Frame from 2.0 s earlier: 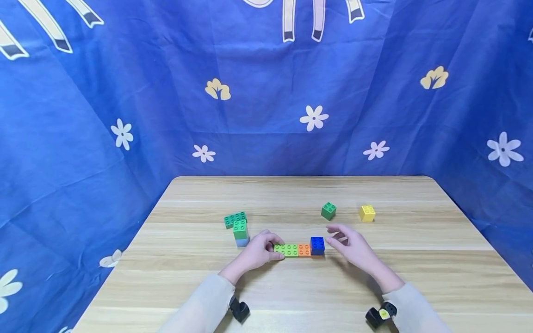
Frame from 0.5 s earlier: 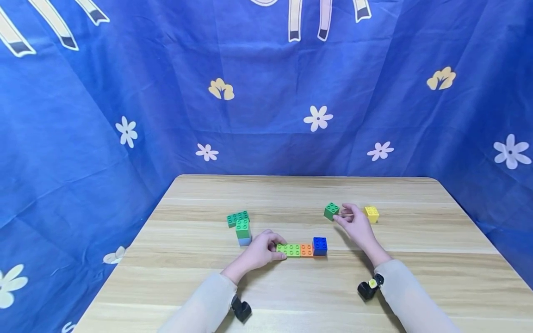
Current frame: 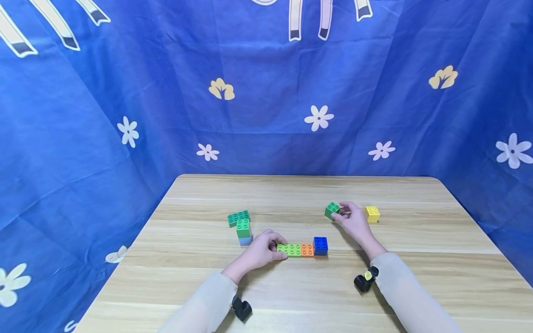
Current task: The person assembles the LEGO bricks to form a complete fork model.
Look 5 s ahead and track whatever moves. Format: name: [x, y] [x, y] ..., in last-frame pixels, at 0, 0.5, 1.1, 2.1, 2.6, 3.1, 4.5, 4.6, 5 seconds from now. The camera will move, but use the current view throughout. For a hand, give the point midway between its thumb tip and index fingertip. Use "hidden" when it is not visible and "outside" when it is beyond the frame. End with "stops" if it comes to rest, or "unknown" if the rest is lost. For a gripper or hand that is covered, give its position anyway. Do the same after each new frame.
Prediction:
small green square brick: [332, 211] [332, 210] [334, 212] [335, 217] [334, 219] [331, 221] [312, 231] [310, 231] [307, 236]
right hand: [324, 209] [322, 210] [322, 211] [324, 215] [323, 218] [319, 219] [301, 230] [301, 231] [296, 234]

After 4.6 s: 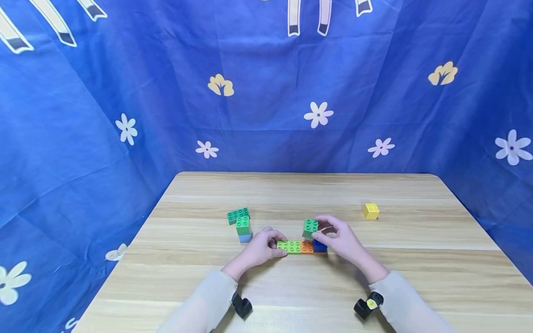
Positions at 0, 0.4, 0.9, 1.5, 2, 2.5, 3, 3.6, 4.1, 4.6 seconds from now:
small green square brick: [310, 228] [306, 233] [305, 237] [302, 240] stops
right hand: [300, 228] [296, 232] [292, 235] [289, 238] stops

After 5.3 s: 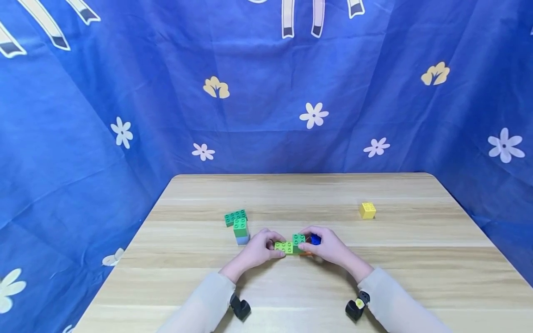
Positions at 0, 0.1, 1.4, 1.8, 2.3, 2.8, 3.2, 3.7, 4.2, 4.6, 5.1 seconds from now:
left hand: [271, 249] [271, 250] [271, 251] [271, 252] [270, 252] [270, 248] [273, 233] [290, 217] [307, 204] [318, 194] [329, 191]
right hand: [284, 241] [284, 241] [287, 242] [287, 242] [288, 242] [289, 242] [290, 243] [291, 245] [293, 245] [295, 247] [306, 247]

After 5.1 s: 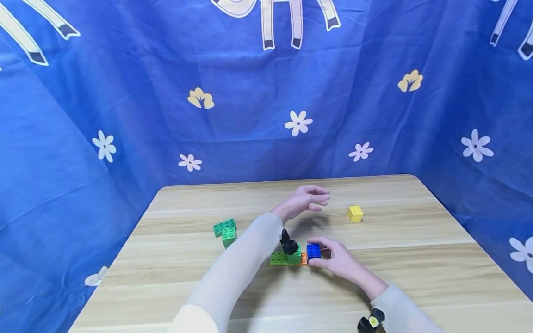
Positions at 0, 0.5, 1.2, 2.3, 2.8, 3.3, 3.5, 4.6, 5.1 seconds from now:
yellow square brick: [355, 214] [355, 214] [355, 214] [356, 211] [351, 206] [345, 203] [340, 204] [324, 209] [311, 215]
left hand: [316, 195] [321, 193] [344, 207] [342, 210] [336, 203] [329, 201] [325, 201] [310, 207] [295, 213]

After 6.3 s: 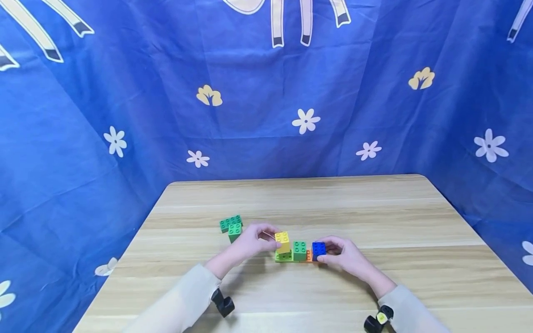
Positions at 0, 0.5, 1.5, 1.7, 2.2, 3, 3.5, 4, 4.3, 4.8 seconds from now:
yellow square brick: [282, 242] [279, 248] [284, 253] stops
left hand: [267, 241] [262, 248] [269, 251] stops

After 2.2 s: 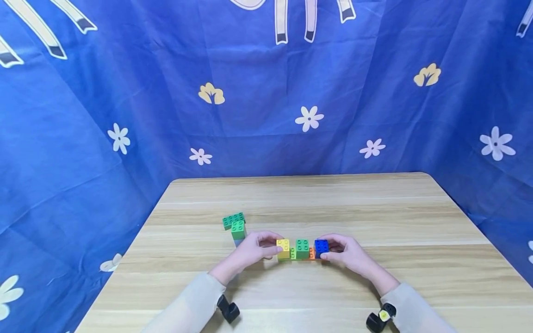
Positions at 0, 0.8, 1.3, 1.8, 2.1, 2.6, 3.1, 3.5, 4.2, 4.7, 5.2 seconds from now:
left hand: [269, 247] [267, 249] [268, 251] [270, 251] [270, 251] [270, 250] [270, 250] [269, 250] [263, 251] [252, 244] [214, 222]

